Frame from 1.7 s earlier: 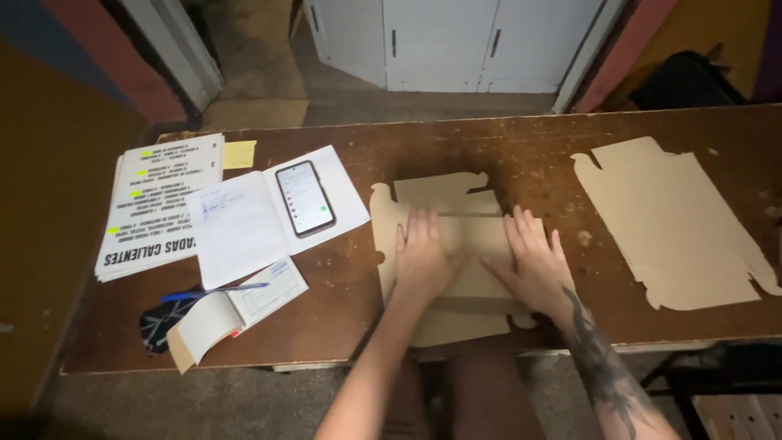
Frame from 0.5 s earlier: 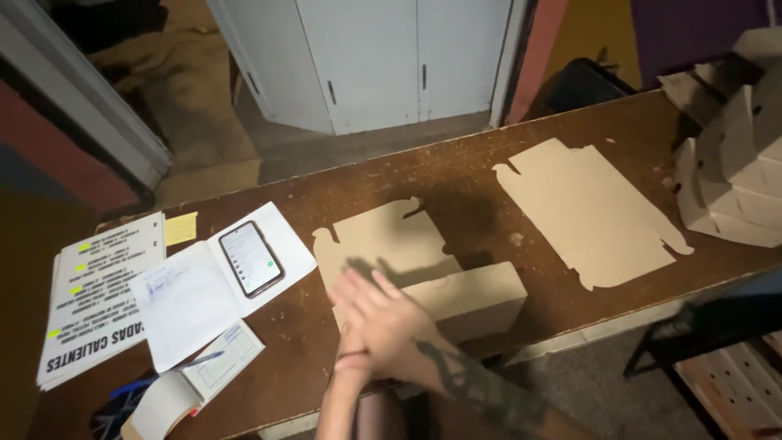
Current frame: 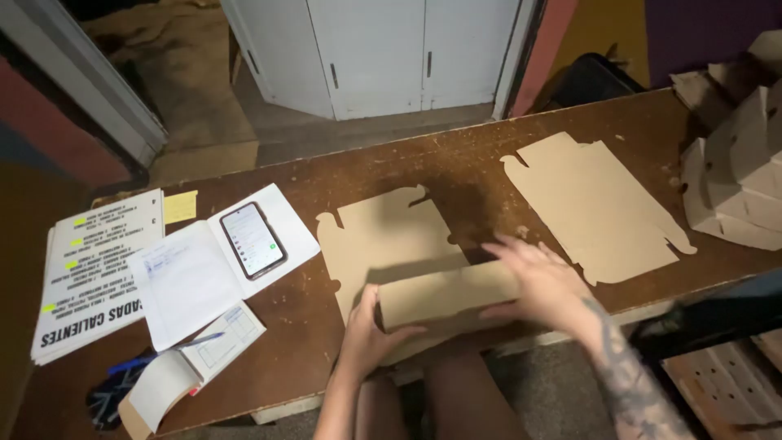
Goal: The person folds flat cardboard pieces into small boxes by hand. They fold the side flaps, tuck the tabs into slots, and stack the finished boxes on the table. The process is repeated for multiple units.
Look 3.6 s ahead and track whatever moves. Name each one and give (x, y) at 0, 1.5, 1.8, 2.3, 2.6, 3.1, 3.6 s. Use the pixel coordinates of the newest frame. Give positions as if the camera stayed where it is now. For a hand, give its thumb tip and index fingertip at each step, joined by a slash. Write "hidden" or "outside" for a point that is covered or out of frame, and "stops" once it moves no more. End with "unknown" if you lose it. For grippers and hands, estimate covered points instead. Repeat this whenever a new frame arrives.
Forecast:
folded cardboard box: (447, 299) (454, 290) (452, 301) (437, 294) (437, 271) (422, 272) (430, 288)
left hand: (425, 329)/(395, 292) (432, 319)/(379, 257) (452, 331)/(395, 258) (419, 326)/(374, 272) (399, 317)/(364, 276) (401, 306)/(366, 278) (431, 325)/(385, 256)
right hand: (479, 318)/(482, 245) (377, 347)/(374, 263) (455, 325)/(458, 235) (439, 321)/(436, 264) (372, 349)/(366, 275) (454, 273)/(470, 216) (412, 311)/(389, 275)

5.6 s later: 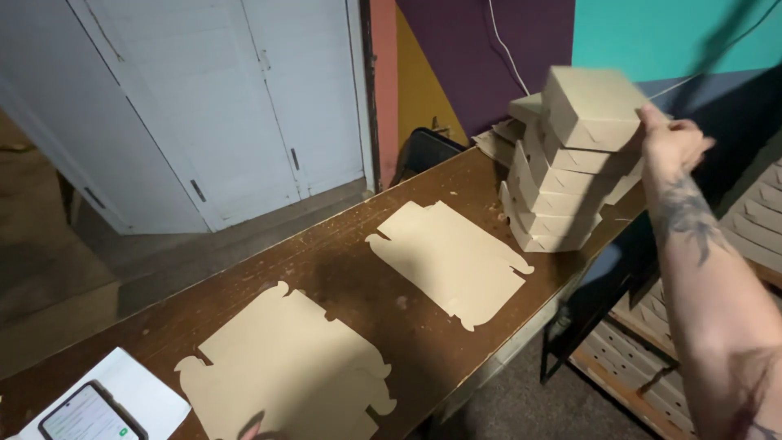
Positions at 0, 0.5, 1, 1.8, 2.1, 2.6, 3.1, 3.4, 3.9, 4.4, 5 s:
folded cardboard box: (594, 108) (561, 123) hidden hidden hidden hidden hidden hidden hidden hidden hidden
stack of flat cardboard blanks: (287, 373) (287, 373) (278, 410) (280, 382) (274, 359) (284, 416) hidden hidden hidden hidden hidden
right hand: (643, 105)/(662, 124) (513, 217)/(520, 213) (346, 373)/(368, 338) (356, 346)/(374, 321) (366, 354)/(373, 339) (372, 378)/(374, 359) outside/(350, 416) outside/(352, 416) (347, 405)/(355, 402) outside outside/(322, 398)

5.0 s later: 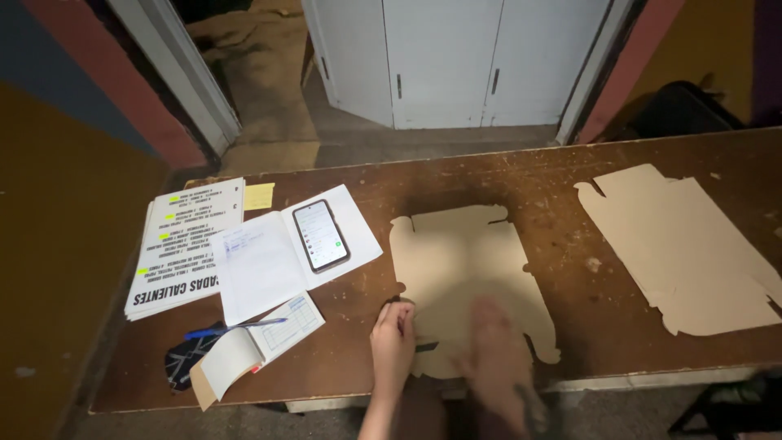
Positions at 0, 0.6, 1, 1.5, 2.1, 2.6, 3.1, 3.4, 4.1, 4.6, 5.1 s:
flat cardboard box blank: (464, 287) (463, 287) (464, 292) (465, 292) (464, 294) (466, 293) (463, 296) (466, 293) (465, 296) (508, 326) (479, 322)
left hand: (408, 315)/(413, 317) (430, 331)/(429, 314) (416, 369)/(434, 344) (471, 373)/(449, 337) (449, 365)/(467, 346) (443, 367)/(444, 378) (437, 365)/(450, 362) (445, 363)/(440, 371) (428, 365)/(443, 349) (463, 380)/(467, 379) (424, 383)/(421, 383)
right hand: (453, 353)/(478, 302) (467, 331)/(468, 306) (489, 374)/(470, 355) (483, 374)/(472, 353) (481, 372)/(471, 359) (481, 379)/(470, 366) (517, 366)/(505, 341) (540, 387)/(530, 336) (535, 344)/(546, 342) (474, 426)/(473, 421) (529, 381)/(522, 367)

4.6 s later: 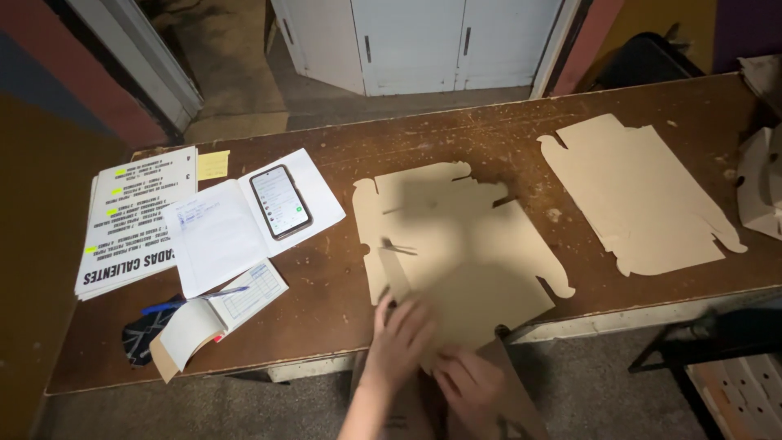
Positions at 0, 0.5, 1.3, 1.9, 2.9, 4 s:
flat cardboard box blank: (470, 271) (444, 270) (440, 263) (436, 262) (439, 260) (450, 266)
left hand: (428, 326)/(432, 325) (389, 330)/(386, 330) (359, 272)/(368, 286) (383, 289)/(375, 280) (390, 306)/(371, 266) (417, 331)/(415, 335)
right hand: (438, 366)/(438, 362) (493, 323)/(487, 311) (361, 342)/(364, 294) (481, 314)/(497, 259) (530, 282)/(539, 274) (514, 332)/(514, 315)

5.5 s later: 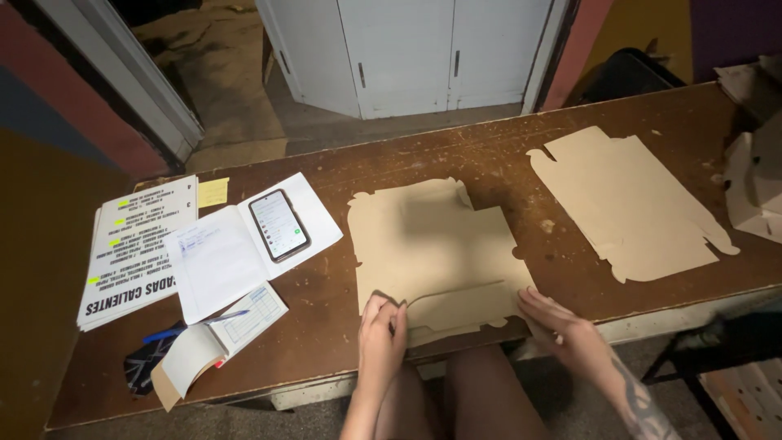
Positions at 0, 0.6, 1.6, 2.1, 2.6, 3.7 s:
flat cardboard box blank: (440, 263) (440, 264) (453, 287) (450, 269) (458, 268) (453, 283)
left hand: (403, 306)/(393, 328) (429, 328)/(410, 320) (392, 365)/(393, 362) (405, 309)/(391, 318) (383, 286)/(377, 312) (395, 296)/(381, 309)
right hand: (532, 333)/(517, 299) (524, 294)/(532, 293) (513, 328)/(487, 309) (507, 291)/(520, 295) (405, 339)/(403, 299) (545, 293)/(548, 260)

